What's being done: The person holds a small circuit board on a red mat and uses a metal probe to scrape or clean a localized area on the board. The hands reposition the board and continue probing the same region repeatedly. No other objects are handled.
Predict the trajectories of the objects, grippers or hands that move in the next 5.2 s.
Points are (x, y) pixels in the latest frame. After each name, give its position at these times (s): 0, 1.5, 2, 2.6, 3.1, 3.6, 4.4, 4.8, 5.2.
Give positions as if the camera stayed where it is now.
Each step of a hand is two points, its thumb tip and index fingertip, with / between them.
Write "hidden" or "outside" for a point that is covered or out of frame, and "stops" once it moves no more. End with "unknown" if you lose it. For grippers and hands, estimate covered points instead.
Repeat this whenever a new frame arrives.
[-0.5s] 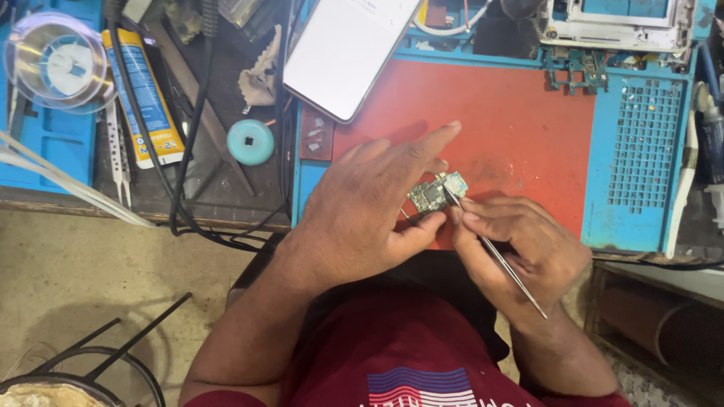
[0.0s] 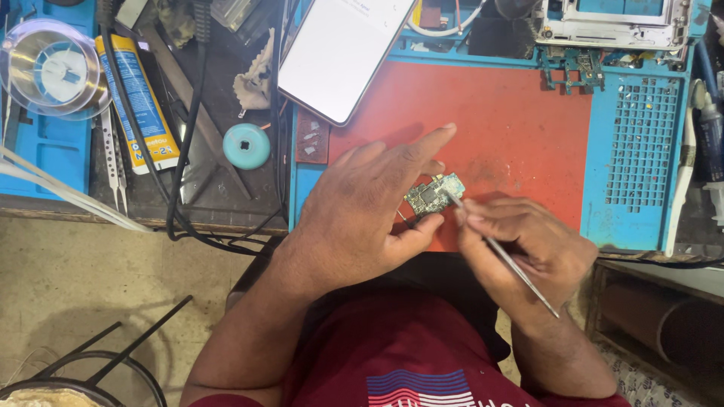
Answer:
thin metal probe: (502, 254) (506, 251) (525, 253) (541, 239) (533, 233) (533, 231) (546, 252) (502, 254) (507, 254)
left hand: (434, 225)/(450, 124) (434, 227)/(449, 125) (435, 223)/(448, 127) (412, 212)/(455, 129) (412, 212)/(455, 130) (412, 210)/(453, 131) (418, 212)/(446, 125) (428, 218)/(438, 121) (429, 217)/(436, 123)
right hand: (461, 215)/(476, 214) (462, 217)/(473, 211) (477, 216)/(493, 217) (477, 221)/(482, 205) (474, 217)/(476, 201) (469, 218)/(473, 205) (483, 220)/(490, 208) (461, 215)/(472, 209) (460, 222)/(468, 216)

